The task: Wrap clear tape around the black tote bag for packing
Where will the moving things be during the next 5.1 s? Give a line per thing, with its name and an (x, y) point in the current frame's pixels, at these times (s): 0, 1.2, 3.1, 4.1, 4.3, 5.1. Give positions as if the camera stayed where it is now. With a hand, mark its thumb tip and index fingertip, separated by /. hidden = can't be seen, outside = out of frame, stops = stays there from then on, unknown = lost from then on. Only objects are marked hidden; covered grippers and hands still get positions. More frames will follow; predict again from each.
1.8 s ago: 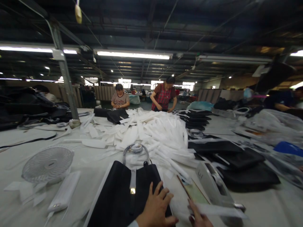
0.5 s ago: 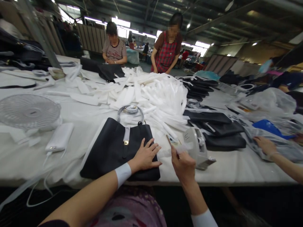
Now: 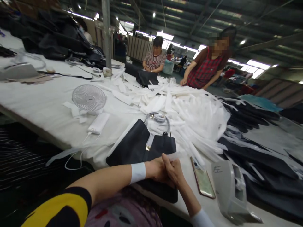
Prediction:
black tote bag with gold clasp: (142, 158) (146, 156) (152, 151) (153, 156) stops
translucent plastic wrapping strip: hidden (147, 156) (112, 134) (148, 148) (149, 150) (155, 154)
left hand: (172, 179)/(177, 173) (142, 151)/(142, 157) (128, 127)/(133, 127) (155, 148)/(157, 141) (156, 150)/(158, 143) (158, 162)/(160, 149)

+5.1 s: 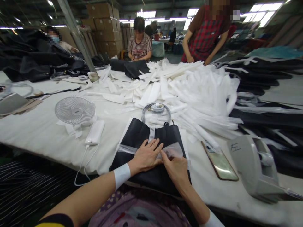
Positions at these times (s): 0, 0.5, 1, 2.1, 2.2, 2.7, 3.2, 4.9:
translucent plastic wrapping strip: (159, 152) (160, 158) (159, 158) (152, 156) (148, 156) (146, 157) (146, 157) (151, 155)
small piece of clear tape: hidden hidden hidden hidden hidden (281, 187) outside hidden
left hand: (164, 160)/(163, 144) (165, 170)/(163, 144) (164, 171)/(165, 145) (190, 191)/(194, 170) (190, 191)/(193, 171) stops
right hand: (161, 150)/(163, 154) (186, 160)/(185, 167) (186, 161)/(188, 159) (194, 170)/(188, 165) (200, 174)/(195, 167) (292, 182)/(280, 187) outside (192, 163)/(199, 169)

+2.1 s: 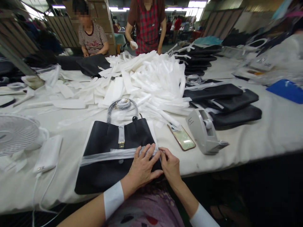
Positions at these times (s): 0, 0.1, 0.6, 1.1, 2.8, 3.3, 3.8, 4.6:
translucent plastic wrapping strip: (121, 154) (117, 156) (115, 157) (115, 158) (122, 152) (121, 154) (119, 157) (119, 153)
small piece of clear tape: hidden hidden (214, 139) (230, 149) hidden hidden hidden hidden
right hand: (159, 151)/(156, 148) (164, 153)/(160, 148) (218, 133)/(214, 139) (231, 146)/(233, 148) (159, 146)/(165, 148) unknown

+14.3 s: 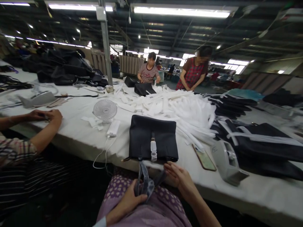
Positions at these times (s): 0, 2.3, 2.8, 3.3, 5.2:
black tote bag with white-wrapped clasp: (153, 140) hidden (160, 131) (166, 142) (163, 143)

